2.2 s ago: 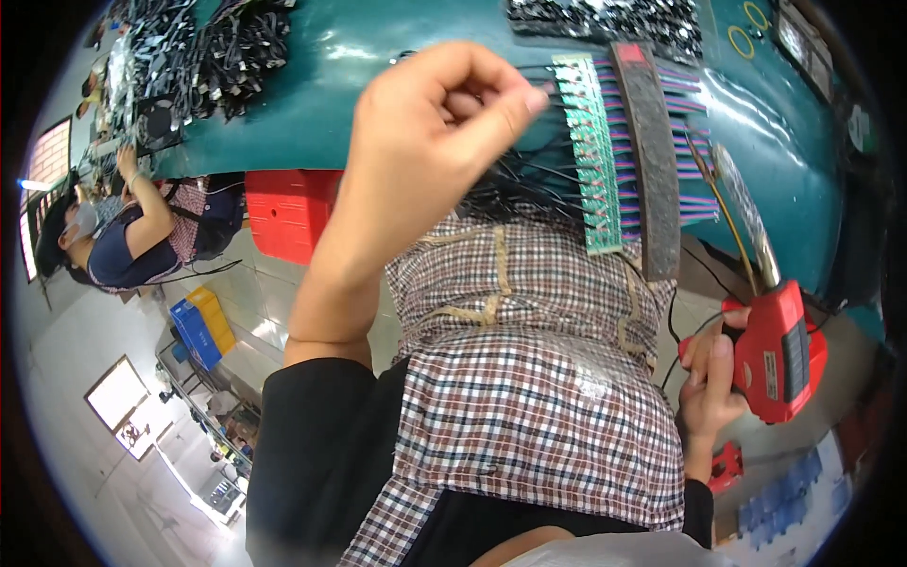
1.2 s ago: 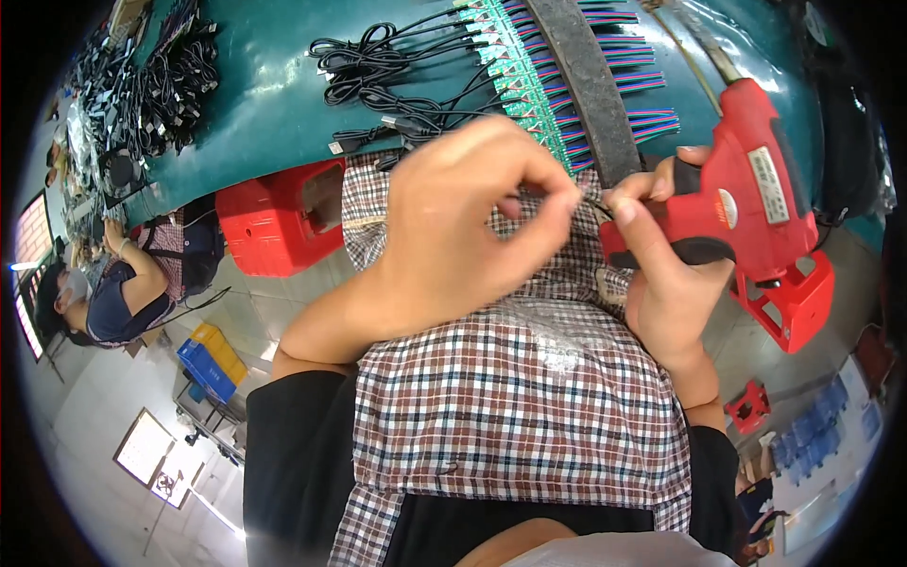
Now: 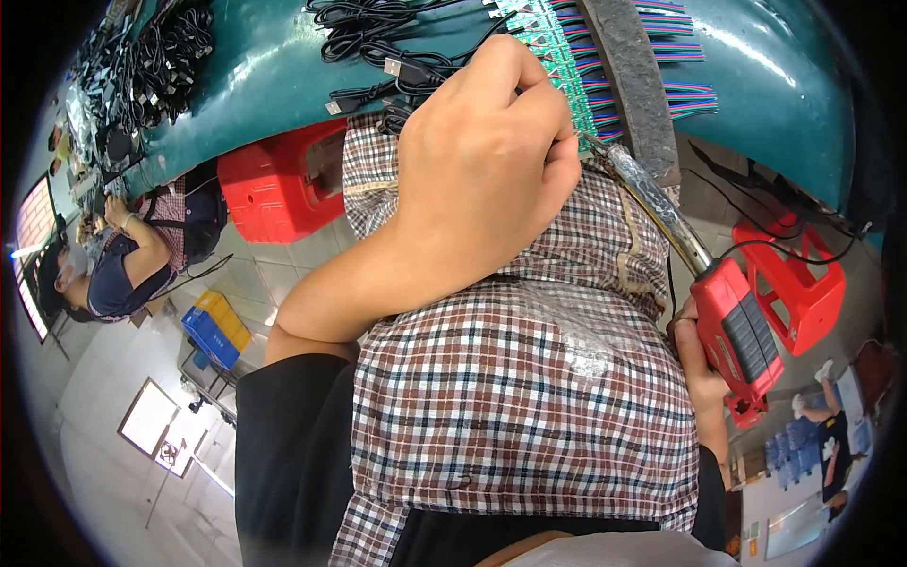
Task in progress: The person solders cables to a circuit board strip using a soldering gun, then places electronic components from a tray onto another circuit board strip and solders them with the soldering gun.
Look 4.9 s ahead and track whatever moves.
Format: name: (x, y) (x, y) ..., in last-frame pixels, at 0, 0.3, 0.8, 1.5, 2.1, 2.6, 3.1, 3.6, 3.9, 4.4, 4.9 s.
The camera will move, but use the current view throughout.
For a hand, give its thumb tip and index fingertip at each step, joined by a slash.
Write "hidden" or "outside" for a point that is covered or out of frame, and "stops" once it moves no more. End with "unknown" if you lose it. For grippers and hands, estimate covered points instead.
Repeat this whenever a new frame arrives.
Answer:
red soldering gun: (727, 301) (725, 295) (739, 303) (731, 312) (735, 311) (773, 305) (819, 248) (779, 87) (652, 19) (761, 111) (805, 141)
dark metal bar with red mark: (636, 77) (636, 77) (636, 77) (636, 77) (636, 77) (636, 77) (636, 77) (636, 77) (603, 23) (653, 43) (706, 47)
green circuit board strip with ribbon wires and cables: (564, 64) (564, 64) (564, 64) (564, 64) (564, 64) (564, 64) (564, 64) (564, 64) (538, 40) (543, 45) (133, 88)
black USB cable: (395, 116) (394, 117) (393, 117) hidden hidden hidden (394, 116) (476, 138) (476, 138) (475, 141) hidden
left hand: (556, 136)/(549, 136) (556, 136)/(549, 136) (555, 135)/(546, 133) (570, 130)/(545, 121) (563, 121)/(547, 118) (562, 118)/(553, 106) (547, 133)/(544, 125) (498, 25)/outside outside outside (91, 82)/(108, 69)
right hand: (682, 321)/(688, 301) (676, 325)/(685, 302) (677, 328)/(686, 308) (672, 338)/(687, 308) (672, 334)/(685, 306) (711, 311)/(720, 300) (755, 249)/(760, 218) (680, 131)/(727, 81) (606, 88)/(673, 26) (629, 101)/(700, 71) (698, 117)/(743, 99)

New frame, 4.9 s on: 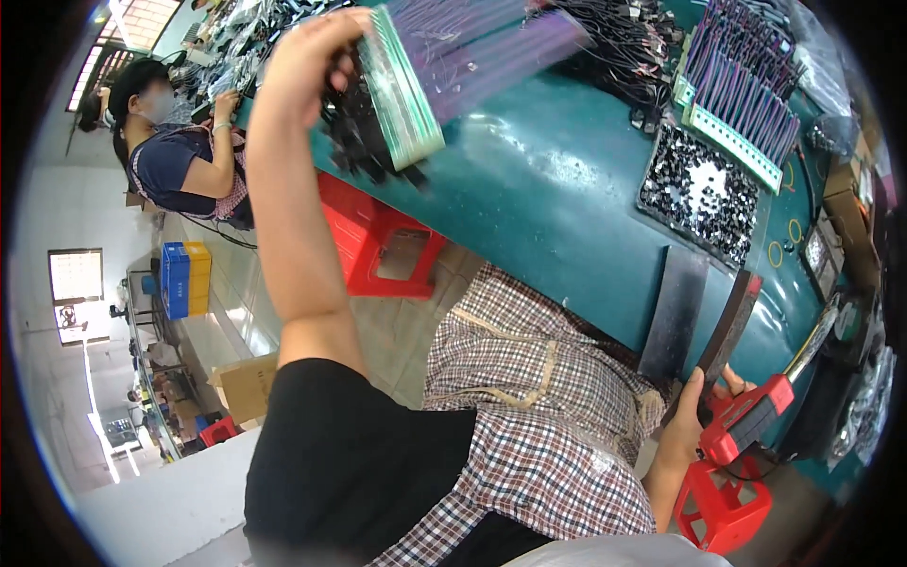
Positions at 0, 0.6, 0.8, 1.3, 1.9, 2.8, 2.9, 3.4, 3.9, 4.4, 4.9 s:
red soldering gun: (760, 404) (748, 416) (744, 423) (745, 443) (764, 474) (746, 365) (744, 367) (748, 368) (734, 354) (744, 374) (794, 452)
dark metal bar with red mark: (727, 329) (710, 352) (709, 356) (718, 369) (759, 375) (702, 330) (701, 332) (697, 333) (691, 328) (690, 336) (686, 343)
green circuit board strip with ribbon wires and cables: (400, 88) (403, 35) (426, 27) (426, 27) (426, 27) (426, 27) (426, 27) hidden hidden hidden hidden
green circuit board strip with ribbon wires: (733, 145) (733, 145) (733, 145) (747, 145) (806, 169) (647, 321) (647, 324) (654, 325) stops
left hand: (367, 23)/(376, 27) (370, 6)/(357, 4) (589, 5)/outside (698, 124)/(664, 92) (764, 98)/(753, 75) (662, 267)/(652, 259) (665, 268)/(654, 256) (675, 273)/(657, 242) (662, 282)/(648, 272) (683, 208)/(669, 206) (696, 177)/(685, 170)
right hand: (697, 377)/(731, 372) (678, 388)/(717, 385) (675, 392)/(725, 397) (678, 404)/(738, 414) (718, 414)/(765, 423) (683, 364)/(737, 363) (685, 365)/(737, 363) (671, 364)/(732, 365) (671, 364)/(722, 357) (669, 378)/(728, 372) (717, 430)/(766, 421)

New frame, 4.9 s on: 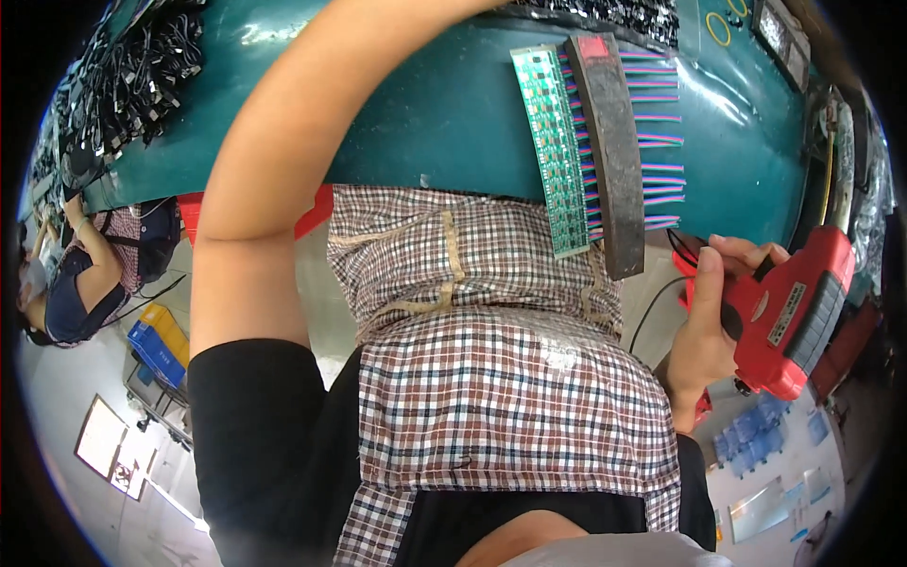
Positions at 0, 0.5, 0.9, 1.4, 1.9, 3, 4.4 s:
red soldering gun: (808, 281) (802, 299) (784, 306) (757, 304) (761, 278) (731, 263) (713, 246)
left hand: outside outside (501, 27)/(513, 17) (504, 83)/(504, 68) (502, 78)/(498, 65) (505, 80)/(508, 69) (513, 82)/(506, 77)
right hand: (700, 252)/(761, 234) (699, 282)/(755, 256) (698, 333)/(736, 268) (678, 343)/(708, 267) (688, 347)/(700, 247) (656, 291)/(669, 251) (647, 279)/(650, 270)

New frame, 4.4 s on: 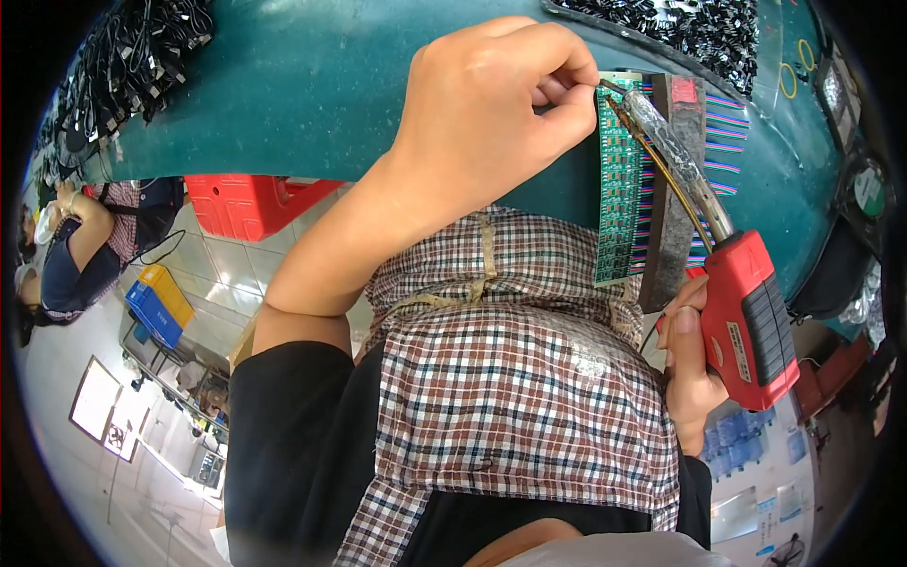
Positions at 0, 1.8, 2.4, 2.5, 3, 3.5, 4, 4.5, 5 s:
red soldering gun: (743, 291) (745, 294) (744, 297) (752, 302) (770, 318) (783, 341) (782, 338) (768, 329) (754, 318)
left hand: (583, 90)/(577, 84) (608, 77)/(603, 70) (610, 76)/(604, 68) (609, 75)/(603, 68) (560, 83)/(562, 70) outside outside (561, 91)/(567, 77) (563, 98)/(575, 88)
right hand: (676, 309)/(681, 301) (677, 314)/(685, 312) (677, 314)/(687, 315) (683, 314)/(691, 315) (699, 318)/(701, 308) (728, 330)/(720, 333) (728, 331)/(723, 333) (700, 326)/(698, 324) (683, 324)/(688, 327)

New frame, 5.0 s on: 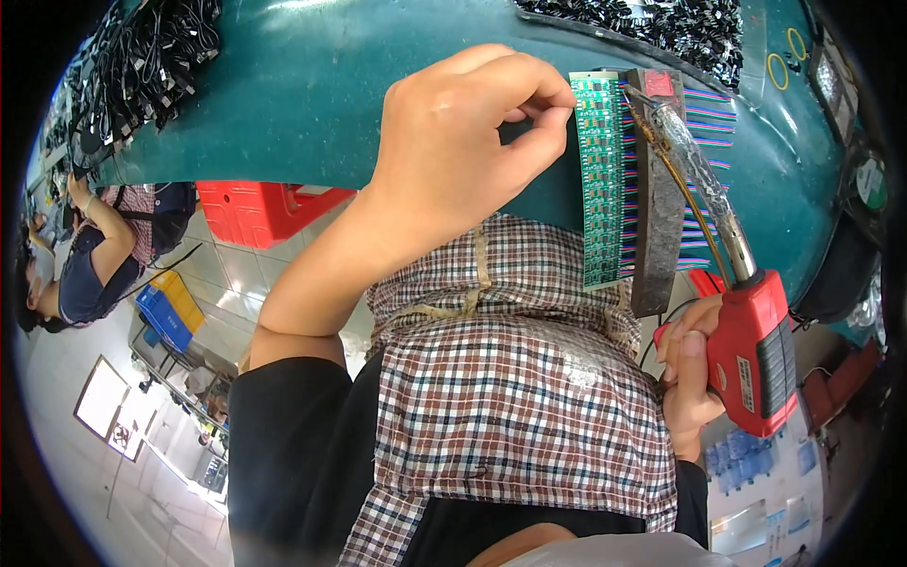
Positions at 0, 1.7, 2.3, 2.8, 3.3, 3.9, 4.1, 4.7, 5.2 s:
red soldering gun: (754, 325) (731, 301) (733, 306) (729, 309) (757, 326) (775, 351) (775, 346) (769, 346) (732, 319)
small black electronic component: hidden hidden hidden hidden hidden hidden hidden (582, 38) (575, 119)
right hand: (680, 332)/(685, 335) (671, 321)/(678, 315) (669, 326)/(680, 320) (663, 328)/(675, 326) (687, 328)/(690, 333) (714, 340)/(706, 346) (716, 338)/(711, 341) (707, 339)/(707, 335) (661, 334)/(680, 310)

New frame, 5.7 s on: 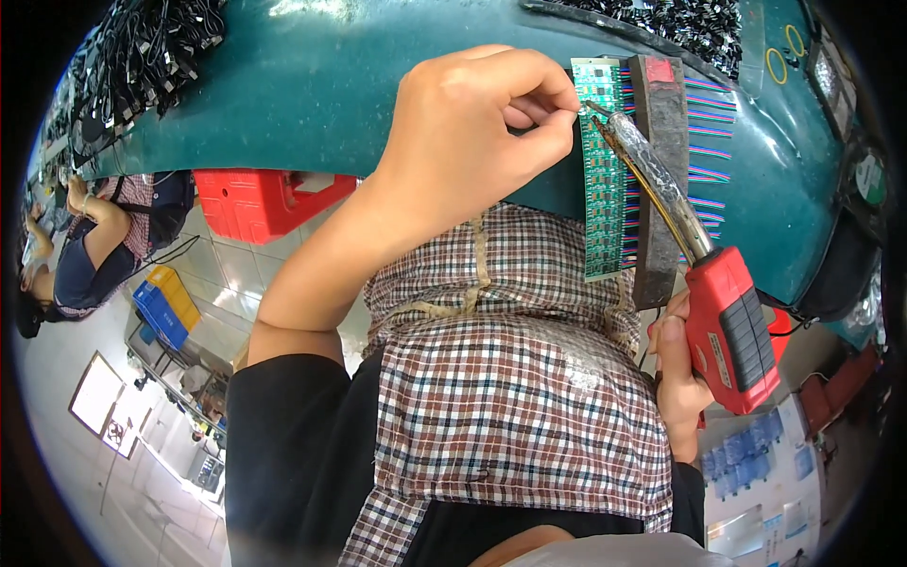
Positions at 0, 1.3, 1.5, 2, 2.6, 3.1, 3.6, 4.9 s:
red soldering gun: (726, 302) (736, 310) (728, 308) (746, 317) (773, 349) (772, 345) (749, 332) (727, 319)
left hand: (559, 112)/(563, 99) (558, 110)/(562, 97) (557, 110)/(560, 97) (558, 108)/(559, 99) outside (641, 27)/(632, 24) (562, 128)/(571, 115) (559, 131)/(567, 116)
right hand: (660, 320)/(671, 309) (664, 325)/(676, 312) (663, 326)/(671, 315) (677, 326)/(685, 333) (712, 340)/(704, 336) (712, 337)/(709, 336) (682, 334)/(688, 334) (662, 331)/(668, 325)

